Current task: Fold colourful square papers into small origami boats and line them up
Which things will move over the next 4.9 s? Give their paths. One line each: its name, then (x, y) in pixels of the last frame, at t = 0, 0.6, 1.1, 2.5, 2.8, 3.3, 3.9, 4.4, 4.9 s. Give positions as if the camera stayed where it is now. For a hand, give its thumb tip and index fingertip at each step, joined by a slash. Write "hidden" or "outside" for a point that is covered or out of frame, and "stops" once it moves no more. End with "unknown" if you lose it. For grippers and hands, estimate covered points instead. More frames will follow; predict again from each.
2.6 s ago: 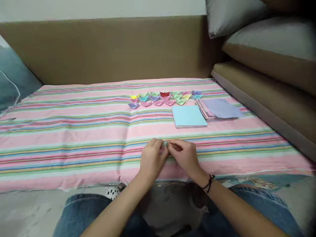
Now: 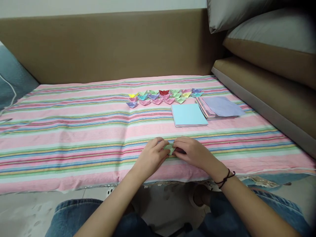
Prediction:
light green origami paper boat: (170, 149) (172, 149) (172, 150) (165, 145) (166, 144) (166, 145) (165, 143) (165, 143) (165, 150)
left hand: (169, 154)/(172, 154) (169, 155)/(173, 154) (168, 156)/(172, 153) (168, 148)/(160, 145) (166, 145)/(158, 131) (167, 146)/(158, 134) (167, 147)/(158, 136) (163, 146)/(161, 142) (163, 154)/(165, 149)
right hand: (175, 150)/(175, 153) (176, 151)/(175, 152) (176, 150)/(175, 152) (171, 145)/(176, 146) (168, 148)/(174, 134) (168, 149)/(175, 133) (168, 148)/(178, 133) (175, 143)/(176, 140) (172, 150)/(170, 150)

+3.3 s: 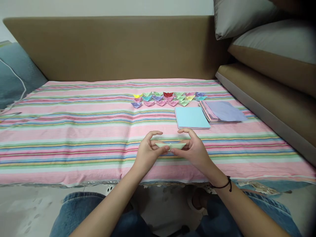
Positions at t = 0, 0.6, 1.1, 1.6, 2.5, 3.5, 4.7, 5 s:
light green origami paper boat: (170, 145) (169, 144) (169, 143) (168, 151) (170, 152) (171, 156) (166, 152) (167, 153)
left hand: (172, 146)/(162, 134) (171, 147)/(162, 136) (167, 146)/(165, 142) (166, 154)/(168, 149) (166, 153)/(168, 155) (167, 155)/(171, 153) (164, 161)/(166, 158) (165, 157)/(168, 152)
right hand: (172, 149)/(179, 134) (172, 148)/(181, 135) (178, 144)/(179, 141) (175, 151)/(173, 150) (176, 153)/(171, 152) (173, 160)/(167, 155) (170, 152)/(168, 156) (171, 151)/(168, 156)

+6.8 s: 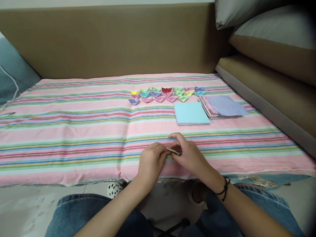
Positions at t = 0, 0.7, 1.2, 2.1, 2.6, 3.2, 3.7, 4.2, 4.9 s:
light green origami paper boat: (171, 153) (170, 157) (170, 160) (167, 152) (166, 144) (164, 144) (164, 144) (169, 142) (169, 142)
left hand: (168, 151)/(169, 154) (167, 154)/(165, 146) (165, 156)/(163, 146) (167, 144)/(163, 138) (164, 144)/(162, 139) (161, 146)/(161, 139) (163, 148)/(164, 142) (170, 147)/(170, 139) (169, 143)/(167, 142)
right hand: (174, 153)/(168, 139) (175, 155)/(168, 138) (172, 156)/(163, 139) (171, 151)/(170, 131) (169, 144)/(173, 134) (172, 144)/(168, 143) (171, 144)/(167, 148) (173, 143)/(170, 145) (171, 144)/(170, 146)

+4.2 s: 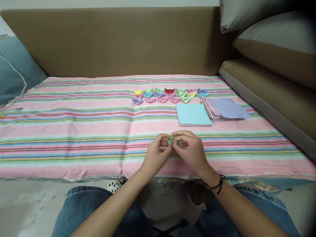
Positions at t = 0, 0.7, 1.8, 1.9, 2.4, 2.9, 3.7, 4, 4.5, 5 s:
light green origami paper boat: (171, 142) (172, 141) (170, 141) (170, 141) (170, 139) (170, 149) stops
left hand: (172, 146)/(172, 139) (172, 142)/(169, 141) (170, 141)/(167, 140) (170, 141)/(167, 140) (171, 143)/(166, 137) (168, 149)/(173, 147) (168, 148)/(172, 147) (169, 148)/(172, 146) (170, 147)/(173, 150) (168, 145)/(168, 147)
right hand: (176, 142)/(172, 144) (173, 144)/(172, 145) (175, 143)/(171, 140) (174, 143)/(170, 140) (175, 141)/(174, 138) (177, 146)/(170, 143) (181, 150)/(175, 147) (178, 148)/(172, 147) stops

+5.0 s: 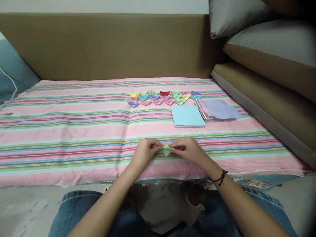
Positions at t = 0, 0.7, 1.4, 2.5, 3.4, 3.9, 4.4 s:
light green origami paper boat: (167, 150) (164, 152) (160, 131) (188, 100) stops
lavender square paper sheet: (221, 109) (221, 109) (221, 109) (221, 109) (221, 109) (210, 102) hidden
left hand: (163, 147)/(163, 149) (163, 147)/(161, 147) (161, 140)/(156, 132) unknown
right hand: (172, 150)/(167, 149) (166, 148)/(166, 152) (162, 130)/(163, 131) (190, 97)/(188, 99) (190, 96)/(188, 96) (215, 121)/(208, 107) unknown

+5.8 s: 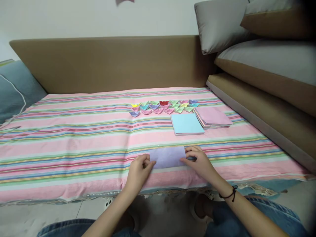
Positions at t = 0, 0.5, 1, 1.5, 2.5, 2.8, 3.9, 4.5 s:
lavender square paper sheet: (167, 157) (172, 161) (170, 164) (169, 168) (166, 158) (166, 158) (167, 164) (167, 161)
left hand: (154, 161)/(151, 165) (156, 163)/(154, 166) (156, 164)/(149, 168) (152, 174)/(155, 167) (163, 173)/(168, 167) (169, 183)/(171, 168) (153, 161)/(148, 160) (153, 166)/(144, 176)
right hand: (180, 159)/(184, 163) (186, 158)/(186, 159) (183, 159)/(187, 157) (191, 183)/(176, 167) (180, 158)/(180, 153) (177, 168)/(171, 162) (184, 158)/(181, 151) (180, 165)/(192, 172)

